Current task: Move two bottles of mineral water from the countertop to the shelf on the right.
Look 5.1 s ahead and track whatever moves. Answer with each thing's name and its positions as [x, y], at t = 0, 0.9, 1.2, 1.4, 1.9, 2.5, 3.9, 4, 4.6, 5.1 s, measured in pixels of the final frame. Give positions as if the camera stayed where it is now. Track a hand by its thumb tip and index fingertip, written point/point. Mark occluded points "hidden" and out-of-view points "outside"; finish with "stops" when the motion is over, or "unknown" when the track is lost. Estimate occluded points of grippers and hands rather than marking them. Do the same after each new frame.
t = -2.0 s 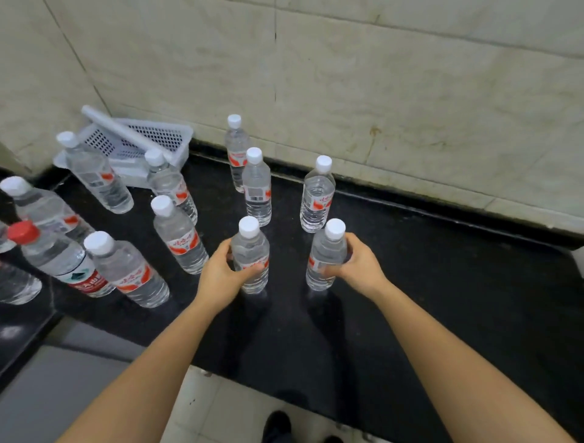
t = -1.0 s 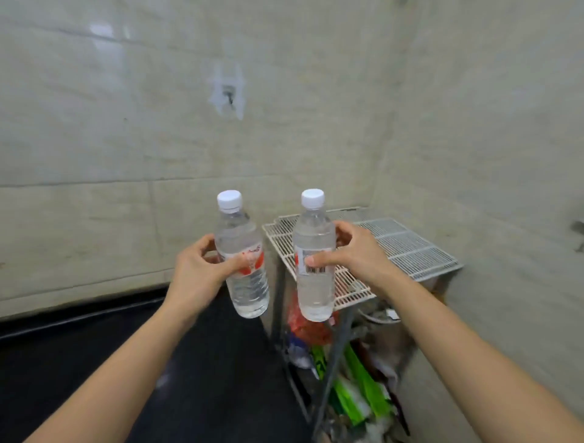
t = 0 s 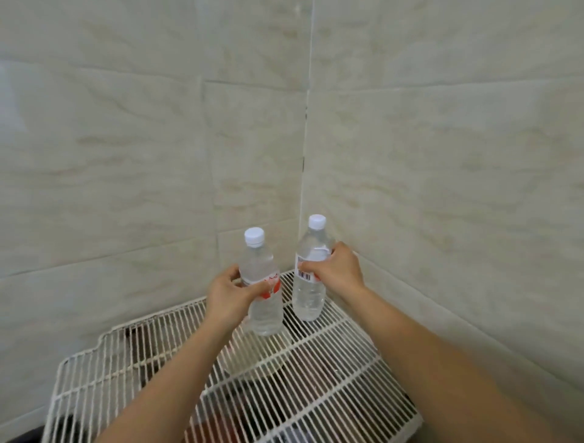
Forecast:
white-capped water bottle: [261, 282] [273, 257] [271, 256] [270, 252] [275, 251] stops
white-capped water bottle: [311, 269] [297, 253] [297, 252] [296, 249] [298, 248] [303, 238] stops
left hand: [276, 282]/[260, 267] [283, 256]/[273, 239] [280, 252]/[271, 237] [278, 249]/[271, 234] [284, 250]/[275, 232] [171, 295]/[157, 274] unknown
right hand: [295, 264]/[318, 254] [299, 243]/[290, 222] [293, 238]/[291, 217] [291, 237]/[290, 216] [299, 236]/[292, 218] [211, 266]/[207, 247] unknown

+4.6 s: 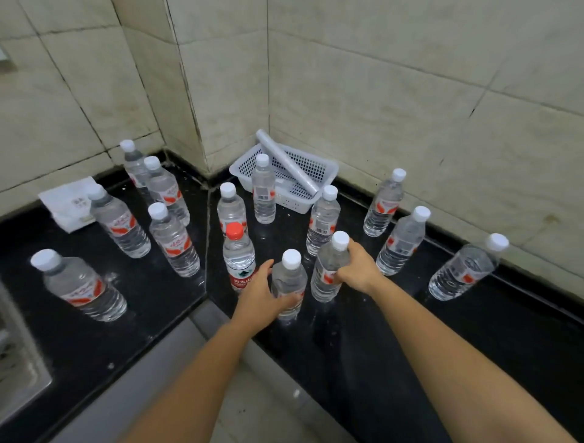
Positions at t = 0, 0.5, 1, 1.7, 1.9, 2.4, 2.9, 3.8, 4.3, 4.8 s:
white-capped water bottle: [288, 286] [290, 285] [446, 297] hidden hidden hidden hidden hidden hidden hidden
white-capped water bottle: [330, 268] [331, 286] [545, 338] hidden hidden hidden hidden hidden hidden hidden
left hand: [302, 298]/[278, 264] [303, 295]/[286, 276] [477, 327]/[457, 284] unknown
right hand: [336, 276]/[333, 245] [322, 300]/[340, 274] [527, 348]/[566, 311] unknown

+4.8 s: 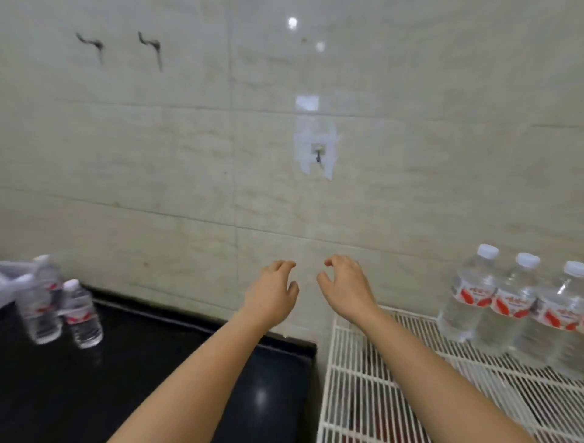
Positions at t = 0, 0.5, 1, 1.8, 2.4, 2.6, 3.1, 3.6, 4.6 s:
red-capped water bottle: outside outside outside outside outside outside outside [127, 357] [544, 355]
white-capped water bottle: outside outside outside outside outside outside [30, 318] [191, 408] outside
left hand: [296, 277]/[293, 257] outside outside outside outside outside outside [83, 362]/[134, 319] outside/[542, 302]
right hand: [322, 268]/[326, 259] outside/[25, 326] outside outside outside outside outside [110, 396]/[155, 352] outside

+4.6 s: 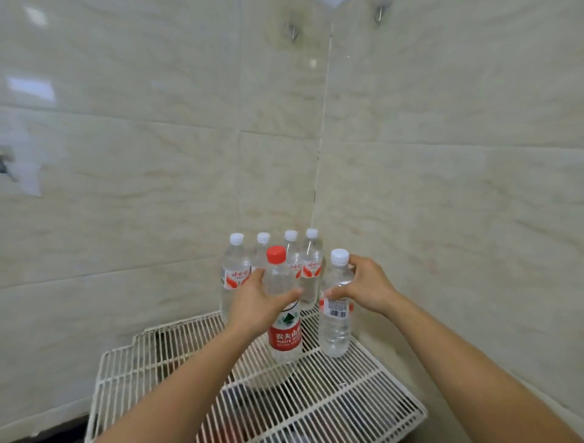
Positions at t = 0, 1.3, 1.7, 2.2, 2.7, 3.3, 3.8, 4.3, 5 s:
red-capped water bottle: [282, 306] [308, 280] [305, 281] [305, 280] [304, 281] stops
white-capped water bottle: [336, 303] [329, 280] [323, 282] [323, 282] [324, 283] [322, 283] [321, 284] [327, 274] [327, 274]
left hand: [304, 289]/[274, 268] [320, 274]/[298, 260] [316, 274]/[297, 259] [317, 275]/[300, 258] [317, 274]/[298, 258] [317, 274]/[296, 258] [317, 274]/[293, 257] [274, 279]/[262, 265] unknown
right hand: [326, 297]/[331, 268] [325, 246]/[337, 246] [328, 251]/[316, 244] [319, 253]/[317, 246] [331, 250]/[323, 249] [322, 253]/[319, 244] [321, 252]/[319, 243] [293, 243]/[289, 232] unknown

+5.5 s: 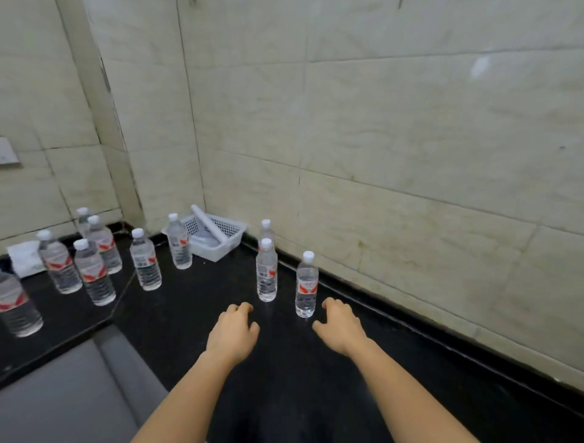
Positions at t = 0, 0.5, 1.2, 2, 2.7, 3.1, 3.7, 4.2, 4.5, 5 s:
white-capped water bottle: [266, 271] [266, 265] [262, 289] [514, 363] outside outside outside outside outside outside
white-capped water bottle: [307, 285] [305, 282] [314, 297] outside hidden outside outside outside outside outside
left hand: [254, 319]/[250, 305] [270, 266]/[247, 254] [271, 282]/[260, 270] [571, 381]/[533, 316] unknown
right hand: [315, 320]/[323, 306] [297, 285]/[307, 267] [300, 294]/[316, 277] outside unknown

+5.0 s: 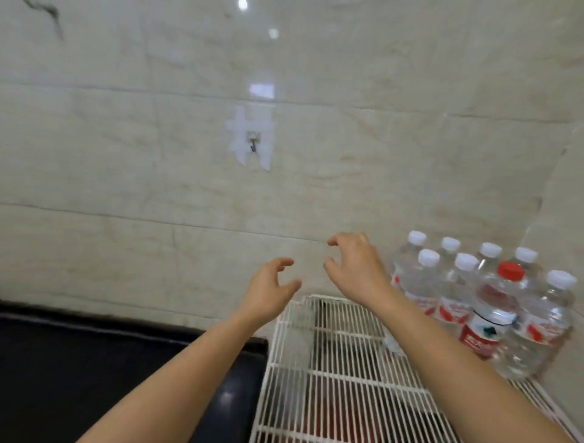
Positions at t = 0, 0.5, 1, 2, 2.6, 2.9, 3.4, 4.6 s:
white-capped water bottle: outside outside outside outside outside outside outside [452, 361]
left hand: [300, 277]/[293, 259] outside outside outside outside outside outside [483, 311]/[483, 304]
right hand: [328, 254]/[329, 240] outside/[20, 343] outside outside outside outside outside outside

